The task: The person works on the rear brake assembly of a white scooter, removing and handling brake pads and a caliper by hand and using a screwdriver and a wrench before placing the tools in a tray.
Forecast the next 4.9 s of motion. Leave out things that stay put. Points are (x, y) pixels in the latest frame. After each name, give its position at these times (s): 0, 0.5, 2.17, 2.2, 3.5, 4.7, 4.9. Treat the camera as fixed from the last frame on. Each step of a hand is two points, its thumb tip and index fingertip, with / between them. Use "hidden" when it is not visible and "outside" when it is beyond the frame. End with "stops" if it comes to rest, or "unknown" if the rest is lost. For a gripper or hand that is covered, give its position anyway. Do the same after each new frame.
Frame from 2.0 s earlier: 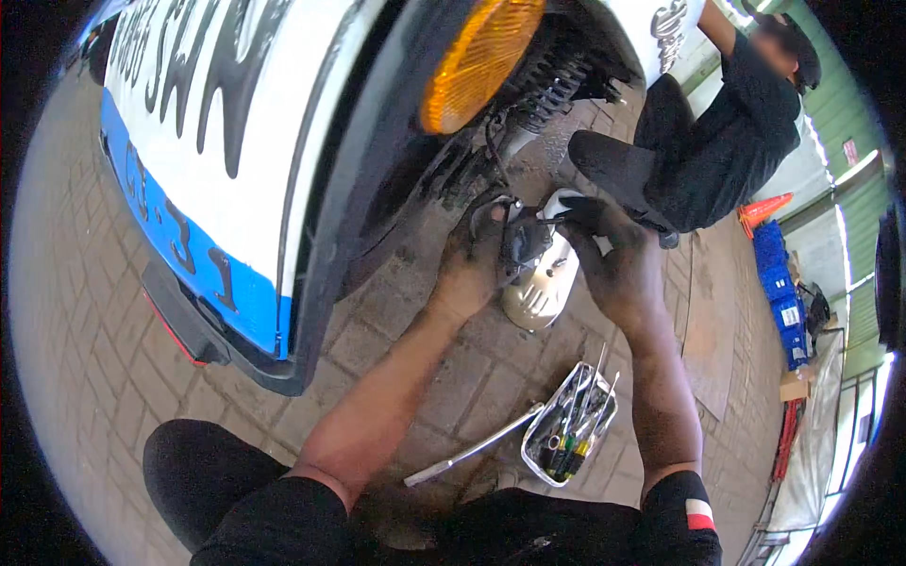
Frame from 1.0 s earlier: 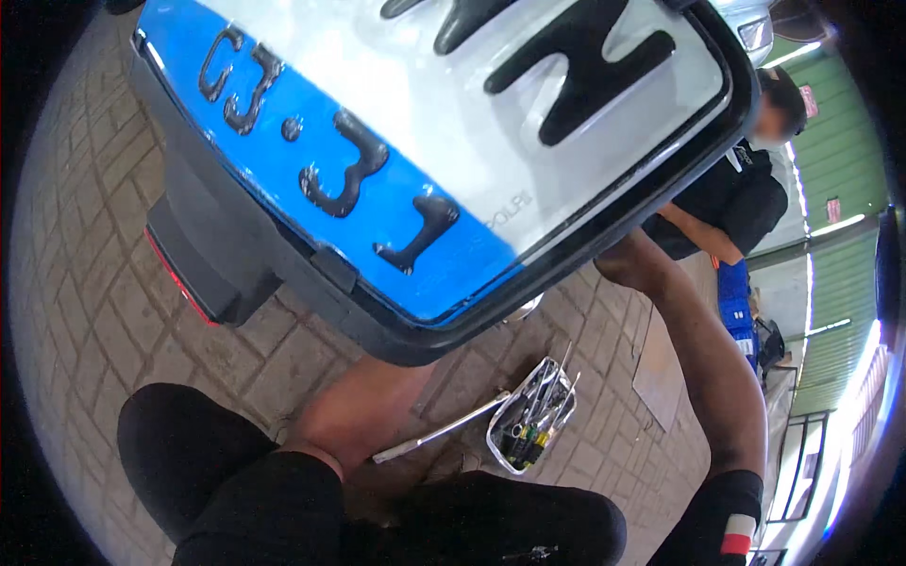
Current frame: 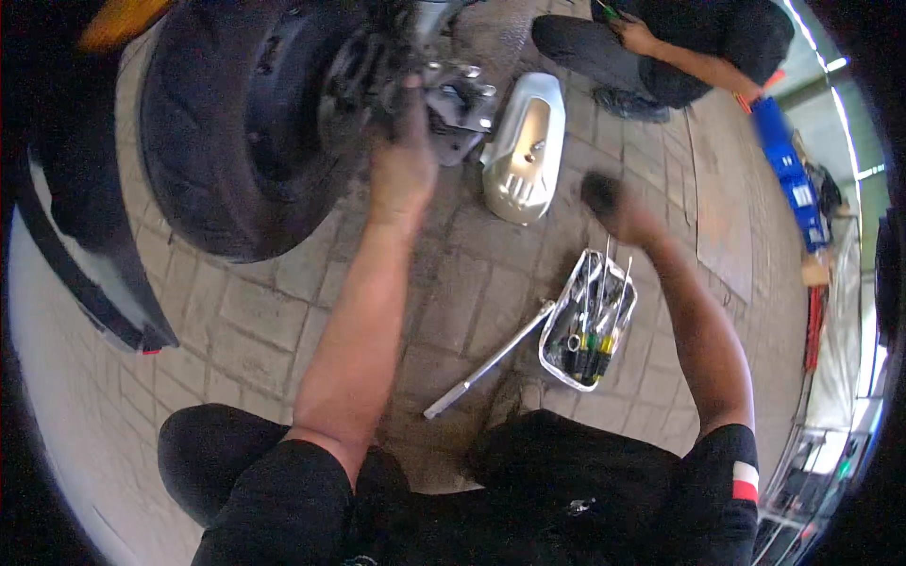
dark metal brake caliper: (456, 113) (449, 118) (437, 126) (429, 129) (449, 128) (466, 109) (458, 113)
long L-shaped hex key: hidden hidden (481, 162) (482, 161) (514, 121) (579, 56) (561, 52)
left hand: (431, 92)/(422, 89) (403, 90)/(401, 77) (405, 106)/(392, 109) (400, 105)/(392, 107) (416, 143)/(399, 95) (430, 96)/(433, 91) (431, 113)/(424, 81)
right hand: (592, 212)/(589, 200) (576, 323)/(580, 322) (522, 125)/(516, 120) (517, 141)/(508, 131) (522, 134)/(510, 107) (539, 79)/(548, 39) (571, 59)/outside

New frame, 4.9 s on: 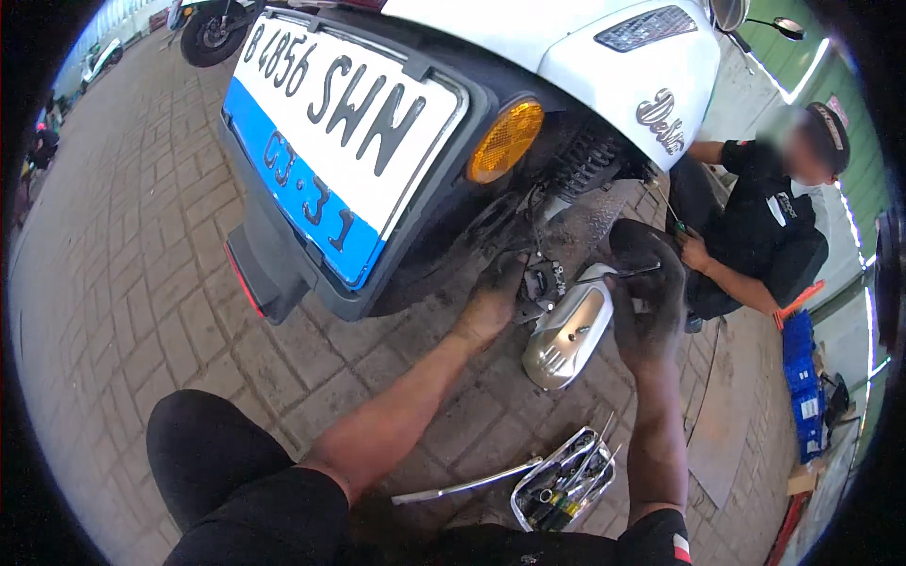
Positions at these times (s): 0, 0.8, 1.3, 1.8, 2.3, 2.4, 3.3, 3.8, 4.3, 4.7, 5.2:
dark metal brake caliper: (541, 284) (547, 298) (554, 300) (554, 297) (550, 296) (545, 292) (545, 277) (513, 274) (531, 286) stops
long L-shaped hex key: (626, 273) (598, 309) (596, 325) (597, 308) (613, 308) (609, 310) (632, 222) (636, 240) (640, 259) (631, 268) (637, 249)
left hand: (523, 276)/(528, 250) (536, 264)/(537, 263) (547, 278)/(543, 266) (545, 274)/(542, 266) (544, 266)/(542, 255) (534, 256)/(542, 255) (532, 272)/(516, 251) (495, 256)/(500, 249) (515, 249)/(521, 245) stops
right hand: (630, 280)/(661, 241) (649, 327)/(634, 300) (620, 343)/(621, 327) (638, 320)/(624, 299) (672, 321)/(659, 279) (661, 321)/(648, 289) (671, 208)/(663, 208) (640, 239)/(637, 234) (663, 228)/(650, 225) (635, 249)/(631, 245) (663, 219)/(662, 216)

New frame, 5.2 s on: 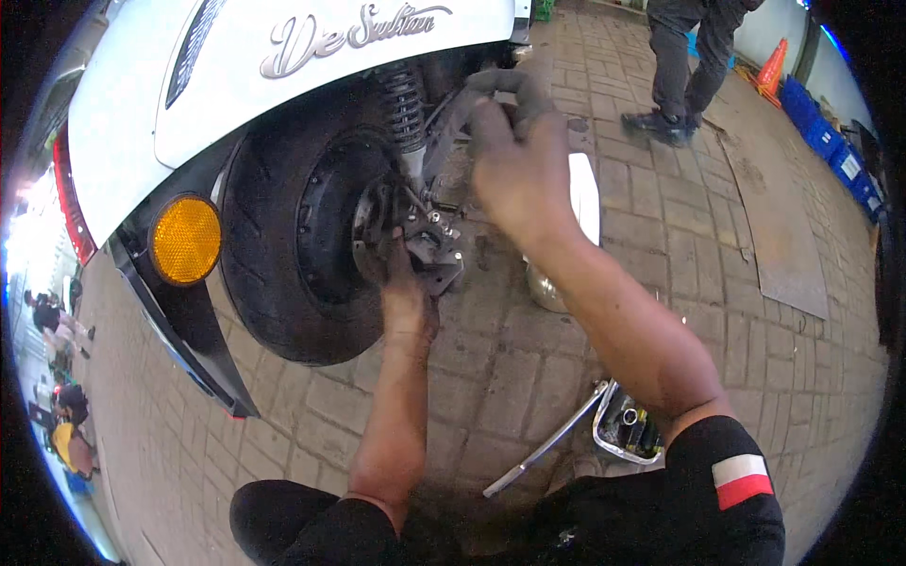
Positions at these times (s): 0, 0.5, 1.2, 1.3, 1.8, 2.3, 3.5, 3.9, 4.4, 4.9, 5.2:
dark metal brake caliper: (433, 252) (435, 246) (411, 265) (416, 262) (409, 253) (426, 257) (423, 254) (432, 256) (449, 244) (453, 238) (438, 250)
long L-shaped hex key: (464, 156) (446, 190) (419, 173) (430, 159) (395, 186) (438, 171) (416, 187) (421, 203) (441, 201) (455, 152) (461, 195)
left hand: (393, 232)/(414, 221) (386, 241)/(411, 228) (382, 239)/(395, 221) (381, 239)/(398, 227) (376, 241)/(406, 227) (389, 235)/(411, 225) (375, 236)/(402, 220) (394, 238)/(425, 228) (408, 234)/(430, 222) (416, 239)/(430, 241) (395, 237)/(420, 223)
right hand: (459, 106)/(470, 100) (441, 162)/(452, 164) (413, 166)/(419, 164) (420, 156)/(440, 152) (394, 166)/(390, 158) (440, 160)/(450, 158) (434, 160)/(445, 146) (410, 189)/(405, 184) (455, 181)/(448, 153) (477, 134)/(468, 118) (468, 208)/(452, 193)

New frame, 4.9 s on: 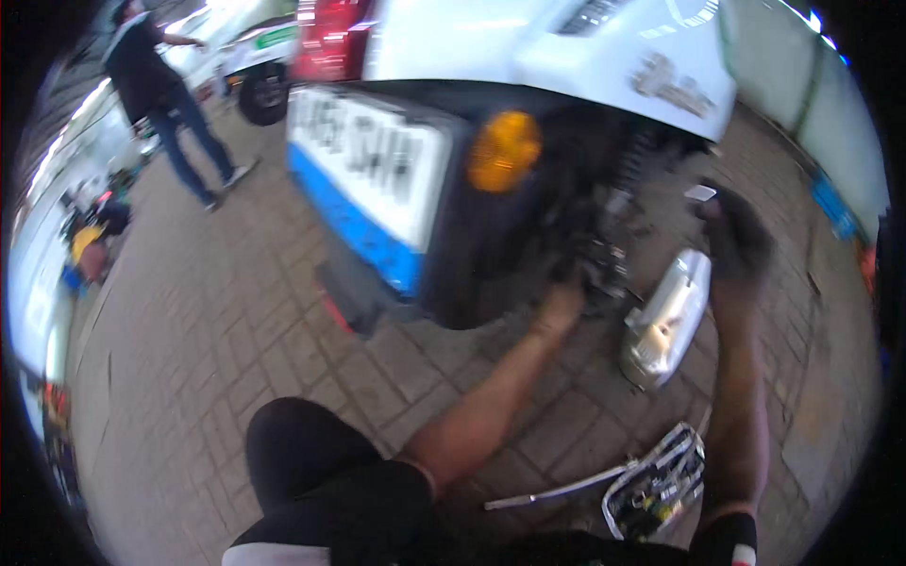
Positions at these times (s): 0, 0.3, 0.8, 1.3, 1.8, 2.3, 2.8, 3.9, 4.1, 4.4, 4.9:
long L-shaped hex key: (679, 215) (650, 246) (666, 233) (662, 226) (671, 235) (668, 226) (666, 224) (680, 238) (679, 261) (687, 248) (675, 237)
left hand: (578, 259)/(579, 265) (574, 248)/(591, 247) (575, 249)/(590, 249) (577, 250)/(592, 249) (591, 269)/(588, 254) (585, 258)/(587, 256) (591, 259)/(588, 255) (584, 244)/(597, 247) (588, 284)/(585, 247) (597, 264)/(588, 241) (582, 245)/(593, 247)
right hand: (703, 213)/(698, 196) (650, 259)/(644, 241) (687, 223)/(686, 212) (686, 217)/(683, 202) (714, 199)/(688, 219) (700, 166)/(691, 198) (716, 182)/(690, 209) (717, 237)/(707, 220) (714, 210)/(724, 211) (725, 224)/(711, 195) (716, 227)/(715, 232)

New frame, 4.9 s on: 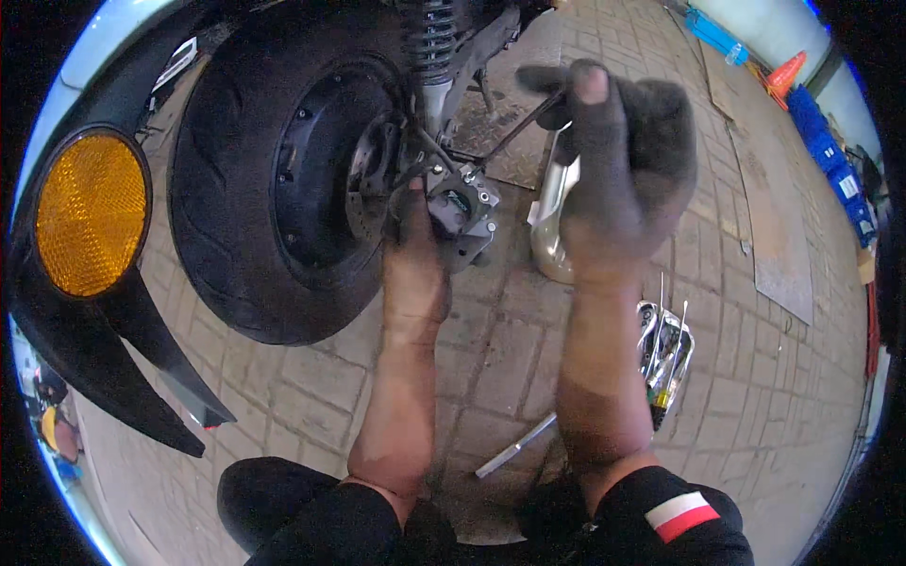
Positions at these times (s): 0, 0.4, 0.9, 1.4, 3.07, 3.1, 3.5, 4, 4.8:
long L-shaped hex key: (529, 119) (521, 126) (517, 125) (520, 133) (528, 87) (542, 77) (512, 183) (493, 124) (486, 284)
left hand: (408, 182)/(433, 172) (426, 190)/(427, 170) (440, 215)/(431, 170) (410, 182)/(432, 170) (416, 187)/(436, 168) (416, 188)/(434, 169) (415, 188)/(443, 176) (419, 189)/(435, 174) (456, 194)/(458, 180)
right hand: (598, 78)/(600, 87) (589, 36)/(587, 56) (604, 73)/(580, 58) (653, 78)/(538, 52) (589, 55)/(564, 10) (639, 37)/outside (503, 181)/(493, 164) (515, 182)/(487, 163) (528, 317)/(504, 268)

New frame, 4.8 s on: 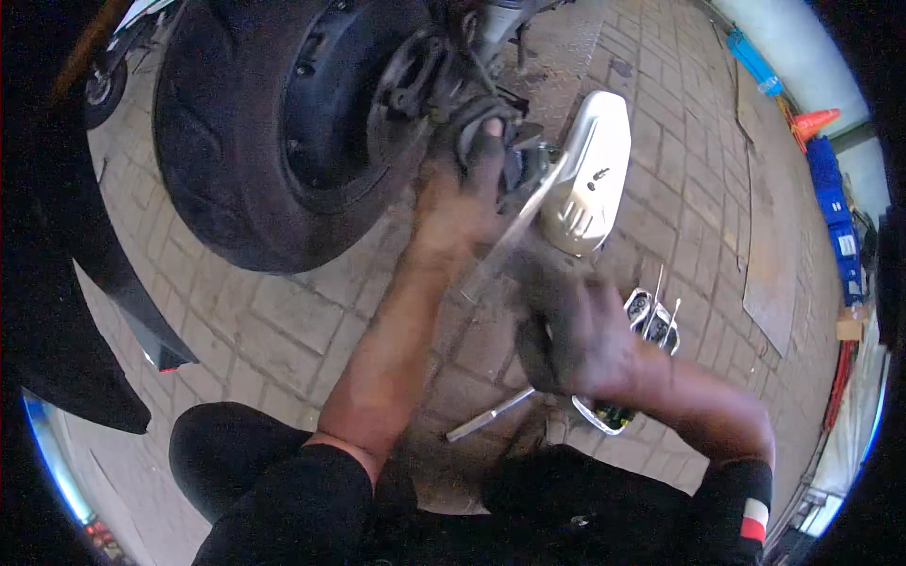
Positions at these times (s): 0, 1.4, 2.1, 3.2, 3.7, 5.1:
dark metal brake caliper: (512, 158) (513, 156) (504, 153) (537, 150) (527, 150) (486, 158)
long L-shaped hex key: (512, 233) (541, 231) (547, 224) (597, 176) (605, 201) (565, 52)
left hand: (496, 126)/(495, 115) (498, 141)/(483, 122) (482, 127)/(477, 119) (509, 108)/(523, 102) (492, 114)/(505, 104) (462, 100)/(495, 100)
right hand: (551, 278)/(538, 219) (560, 328)/(522, 287) (553, 277)/(539, 262) (590, 139)/(567, 163) (609, 148)/(597, 153) (582, 151)/(557, 120)

